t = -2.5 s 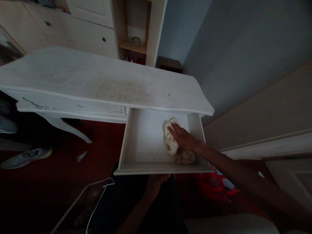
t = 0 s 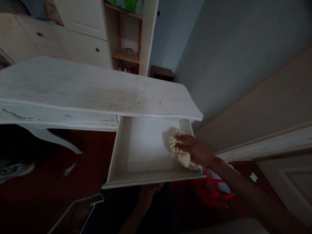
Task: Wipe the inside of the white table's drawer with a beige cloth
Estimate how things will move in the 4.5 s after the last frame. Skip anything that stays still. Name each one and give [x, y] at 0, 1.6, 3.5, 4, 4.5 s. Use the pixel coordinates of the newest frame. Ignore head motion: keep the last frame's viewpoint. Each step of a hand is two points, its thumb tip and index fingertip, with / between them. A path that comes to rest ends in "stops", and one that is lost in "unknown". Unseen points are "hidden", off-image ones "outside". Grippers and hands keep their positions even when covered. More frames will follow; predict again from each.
beige cloth: [182, 150] [108, 185] [174, 99] stops
white table drawer: [153, 152] [153, 152] [153, 152] [163, 154] [165, 156]
right hand: [182, 153]/[174, 148] [109, 187]/[93, 175] [180, 100]/[179, 90] [192, 99]/[188, 104] [191, 100]/[187, 103]

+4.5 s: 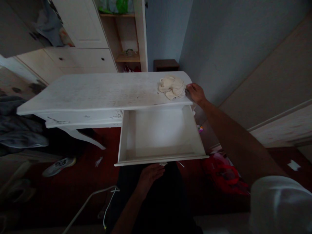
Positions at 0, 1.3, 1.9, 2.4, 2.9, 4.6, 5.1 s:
beige cloth: [172, 87] [172, 87] [172, 87] [172, 87] [172, 87] [152, 119] [162, 120]
white table drawer: [160, 137] [158, 124] [158, 114] [158, 113] [158, 109] stops
left hand: [157, 167]/[160, 165] [162, 132]/[164, 137] [156, 115]/[157, 116] [155, 113]/[156, 112] [169, 85]/[168, 82] [154, 122]/[149, 117] [162, 114]/[156, 113]
right hand: [188, 84]/[186, 89] [186, 88]/[185, 89] [186, 88]/[185, 88] [185, 88]/[185, 88] [190, 83]/[189, 86] [193, 84]/[193, 92] [193, 83]/[193, 92]

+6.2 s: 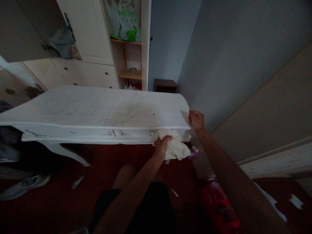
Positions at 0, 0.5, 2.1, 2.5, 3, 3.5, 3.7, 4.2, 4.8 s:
beige cloth: [172, 144] [147, 144] [183, 147] [180, 152] [129, 96] [125, 108] stops
left hand: [172, 136]/[170, 135] [138, 135]/[139, 135] [184, 141]/[180, 138] [179, 145]/[179, 144] [129, 92]/[126, 85] [114, 103]/[115, 99] [95, 104]/[97, 106] [88, 102]/[90, 105] [89, 102]/[91, 105]

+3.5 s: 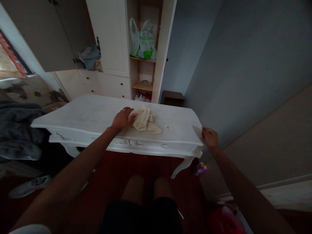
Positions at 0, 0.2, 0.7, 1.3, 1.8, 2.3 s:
left hand: [135, 115]/[134, 111] [117, 114]/[118, 116] [112, 113]/[113, 115] stops
right hand: [203, 127]/[203, 135] [203, 127]/[202, 135] [205, 126]/[204, 134] [206, 126]/[204, 134] [204, 144]/[201, 152] [167, 144]/[161, 150]

